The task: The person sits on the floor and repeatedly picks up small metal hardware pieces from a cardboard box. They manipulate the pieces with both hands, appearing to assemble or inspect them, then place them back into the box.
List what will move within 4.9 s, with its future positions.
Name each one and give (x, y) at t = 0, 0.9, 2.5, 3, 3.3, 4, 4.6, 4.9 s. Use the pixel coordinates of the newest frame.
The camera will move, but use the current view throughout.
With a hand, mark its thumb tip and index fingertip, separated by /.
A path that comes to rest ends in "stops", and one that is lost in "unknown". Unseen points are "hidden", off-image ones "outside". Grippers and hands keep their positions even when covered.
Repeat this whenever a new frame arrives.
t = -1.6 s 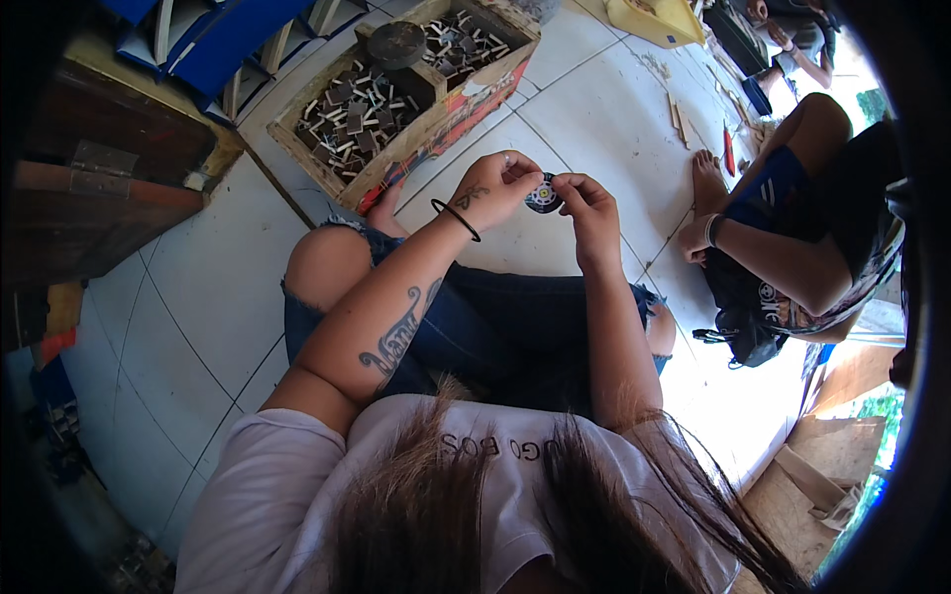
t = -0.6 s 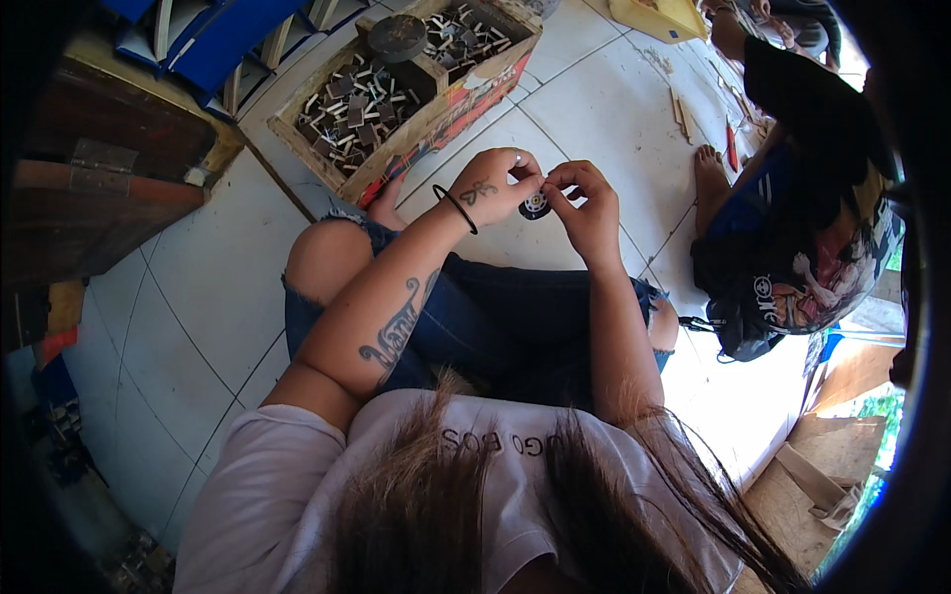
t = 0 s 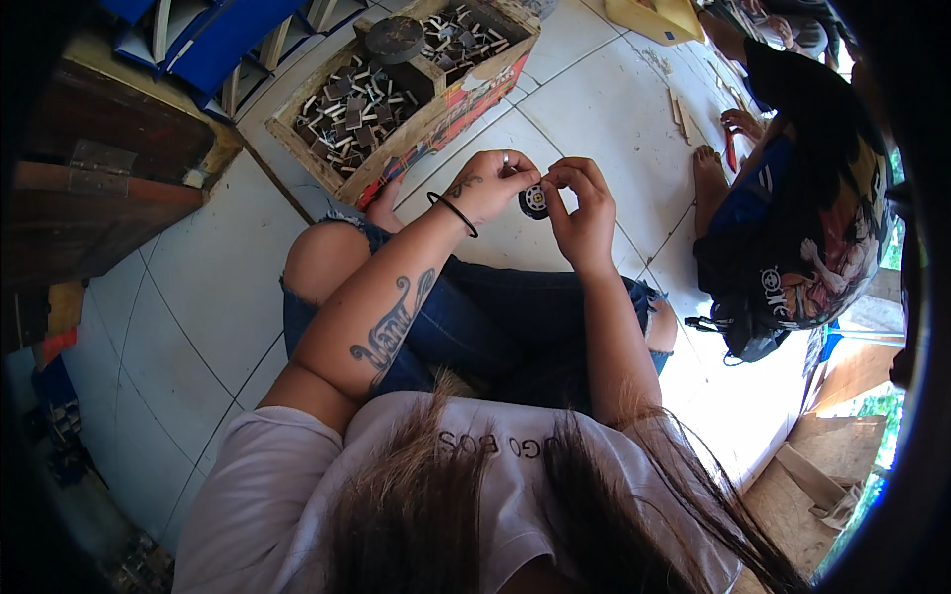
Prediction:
round black wheel-print sticker: (535, 199) (539, 181) (541, 167) (549, 170) (554, 168) (553, 171) (558, 187) (554, 178)
left hand: (538, 175)/(535, 180) (540, 172)/(530, 173) (531, 172)/(527, 163) (534, 184)/(537, 155) (537, 177)/(531, 165) (535, 168)/(532, 170) (545, 174)/(539, 174) (554, 168)/(546, 167)
right hand: (546, 187)/(552, 177) (541, 185)/(544, 178) (545, 182)/(551, 170) (545, 181)/(550, 176) (546, 179)/(552, 174) (553, 177)/(570, 160) (552, 186)/(558, 179) (557, 183)/(559, 178)

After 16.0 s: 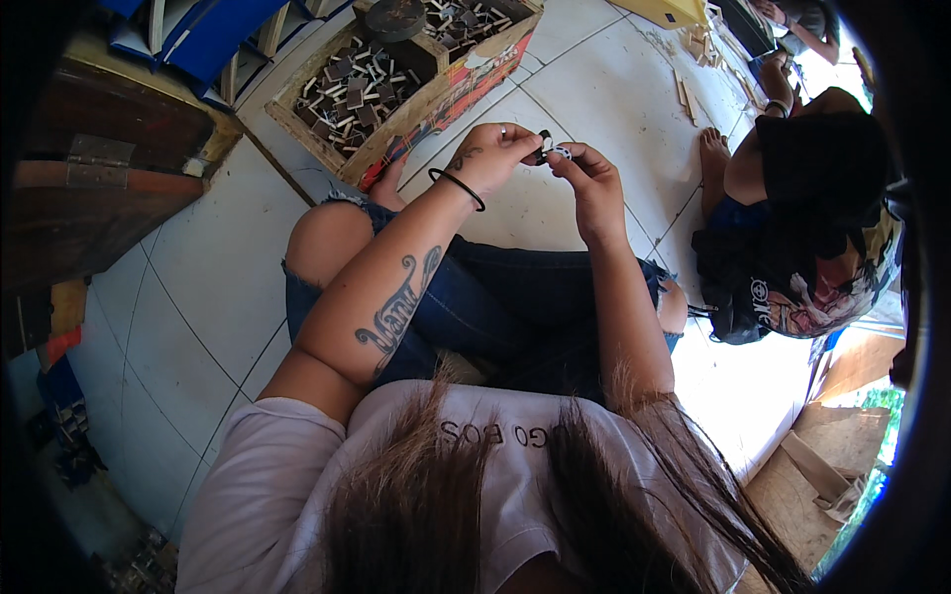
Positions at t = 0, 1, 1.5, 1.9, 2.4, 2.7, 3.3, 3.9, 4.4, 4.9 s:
round black wheel-print sticker: (547, 150) (553, 139) (558, 144) (574, 135) (564, 130) (563, 135) (561, 138) (541, 157) (540, 175) (553, 163)
small black-and-white sticker scrap: hidden (582, 114) (587, 119) (612, 125) (602, 123) (601, 122) (597, 122) (558, 126) (542, 145) (464, 91)
left hand: (540, 139)/(540, 146) (525, 115)/(531, 124) (531, 123)/(532, 128) (542, 129)/(541, 138) (539, 135)/(530, 142) (534, 132)/(522, 142) (538, 139)/(528, 147) (507, 104)/(499, 95) (530, 145)/(525, 138) (463, 99)/(453, 103)
right hand: (553, 159)/(551, 150) (568, 152)/(579, 116) (576, 150)/(586, 123) (587, 148)/(609, 126) (572, 150)/(603, 120) (571, 150)/(602, 120) (569, 150)/(597, 121) (557, 164)/(561, 127) (554, 173)/(540, 146) (567, 155)/(557, 129)

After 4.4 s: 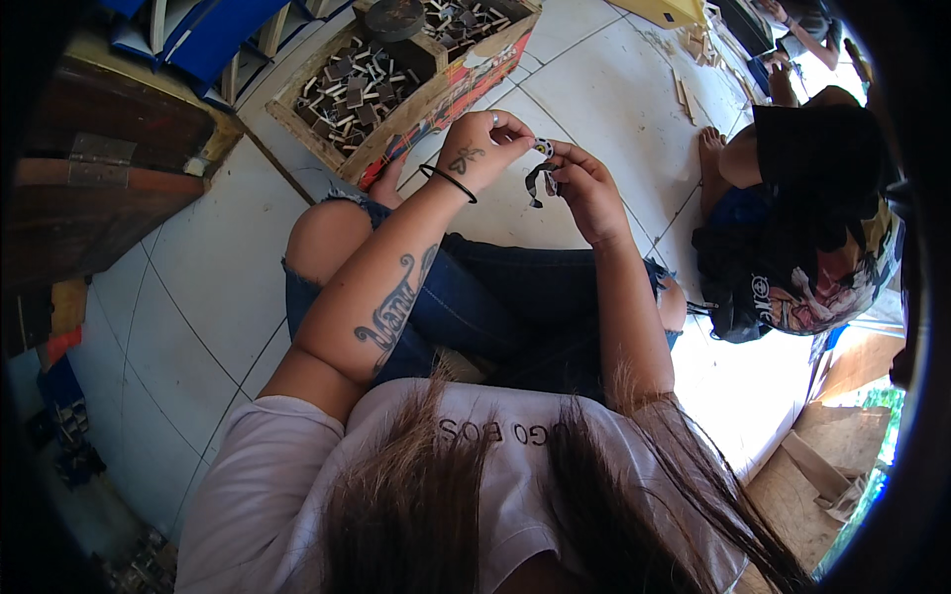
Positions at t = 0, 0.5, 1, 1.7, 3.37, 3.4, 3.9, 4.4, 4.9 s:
round black wheel-print sticker: (541, 175) (554, 163) (561, 159) (550, 160) (539, 157) (537, 157) (531, 157) (499, 154) (502, 160)
small black-and-white sticker scrap: (542, 146) (464, 92) (417, 84) hidden hidden hidden hidden hidden hidden
left hand: (530, 145)/(526, 139) (464, 100)/(454, 103) (415, 93)/(407, 99) (405, 86)/(397, 94) (390, 93)/(370, 104) (388, 95)/(369, 106) (395, 94)/(375, 102) (454, 92)/(444, 84) (507, 148)/(502, 149)
right hand: (555, 173)/(541, 147) (568, 155)/(558, 130) (577, 151)/(567, 125) (562, 152)/(559, 124) (551, 153)/(549, 123) (550, 153)/(548, 123) (542, 151)/(542, 122) (522, 150)/(518, 125) (518, 159)/(523, 128)

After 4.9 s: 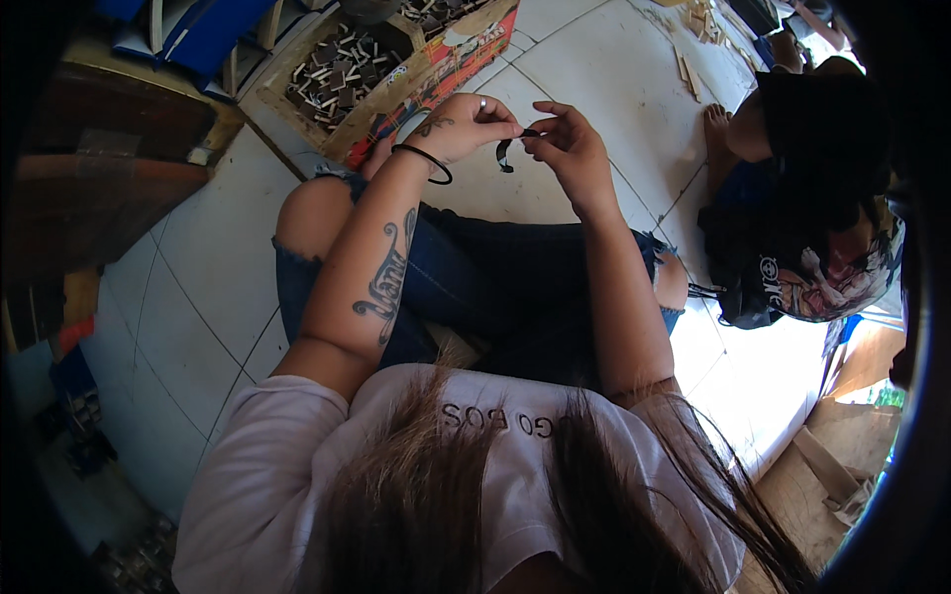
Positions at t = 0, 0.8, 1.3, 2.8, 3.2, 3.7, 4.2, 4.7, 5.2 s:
round black wheel-print sticker: (514, 143) (534, 128) (531, 133) (546, 138) (545, 139) (542, 133) (549, 127) (551, 118) (547, 127)
left hand: (518, 130)/(514, 131) (521, 118)/(520, 122) (524, 118)/(524, 125) (539, 126)/(534, 125) (544, 126)/(535, 127) (543, 119)/(543, 124) (544, 110)/(545, 115) (545, 113)/(544, 115) (546, 120)/(547, 121)
right hand: (529, 141)/(535, 110) (551, 131)/(549, 112) (543, 133)/(542, 122) (554, 130)/(552, 127) (551, 134)/(554, 128) (552, 131)/(557, 127) (557, 116)/(558, 116) (551, 121)/(561, 113) (551, 128)/(556, 124)

